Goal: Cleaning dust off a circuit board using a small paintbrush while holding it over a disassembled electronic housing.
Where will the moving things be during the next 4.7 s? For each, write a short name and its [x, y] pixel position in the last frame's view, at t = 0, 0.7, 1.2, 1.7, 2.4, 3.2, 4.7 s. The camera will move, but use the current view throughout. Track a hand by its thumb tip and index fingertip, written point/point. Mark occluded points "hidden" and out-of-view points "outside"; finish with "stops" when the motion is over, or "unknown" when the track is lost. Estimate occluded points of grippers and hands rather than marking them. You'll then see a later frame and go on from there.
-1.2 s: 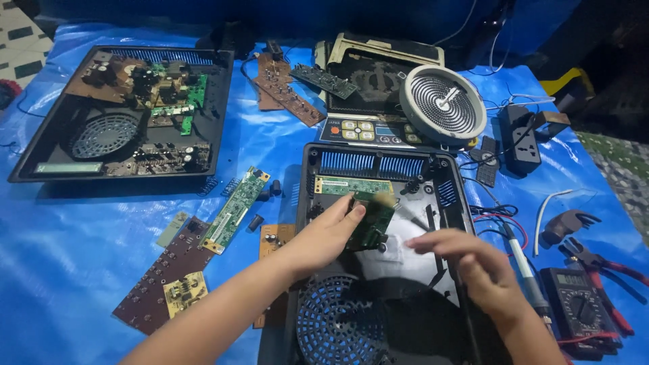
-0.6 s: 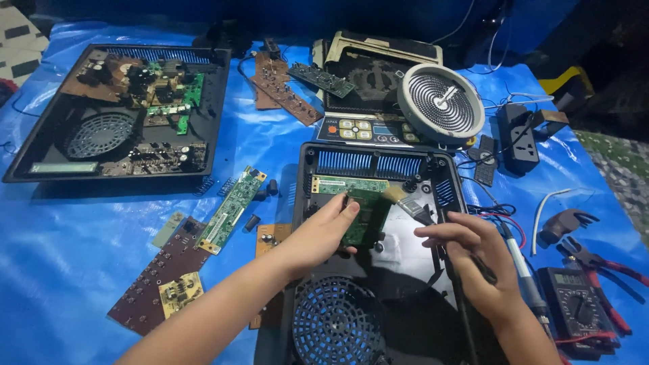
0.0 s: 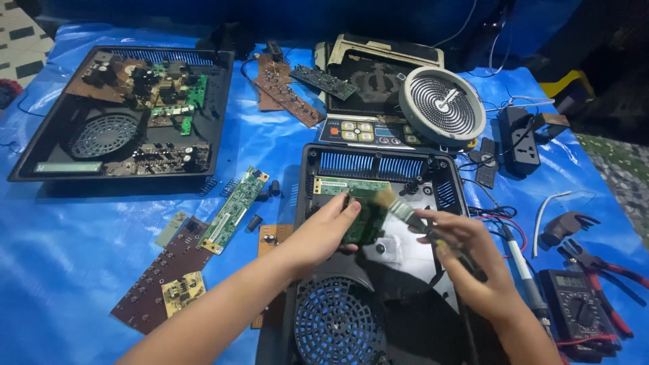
small green square circuit board: [364, 217] [361, 207] [369, 207] [362, 208] [357, 202] [357, 203] [372, 224]
small paintbrush with dark handle: [429, 233] [425, 227] [395, 251] [431, 235] [447, 234] [393, 273] [414, 259]
left hand: [358, 201]/[352, 189] [349, 191]/[364, 194] [351, 191]/[341, 184] [348, 191]/[336, 183] [339, 185]/[327, 182] [344, 189]/[334, 181] [351, 246]/[379, 214]
right hand: [440, 248]/[435, 224] [433, 249]/[415, 234] [423, 282]/[393, 290] [434, 258]/[413, 247] [453, 243]/[431, 241] [405, 307]/[374, 288] [436, 276]/[403, 271]

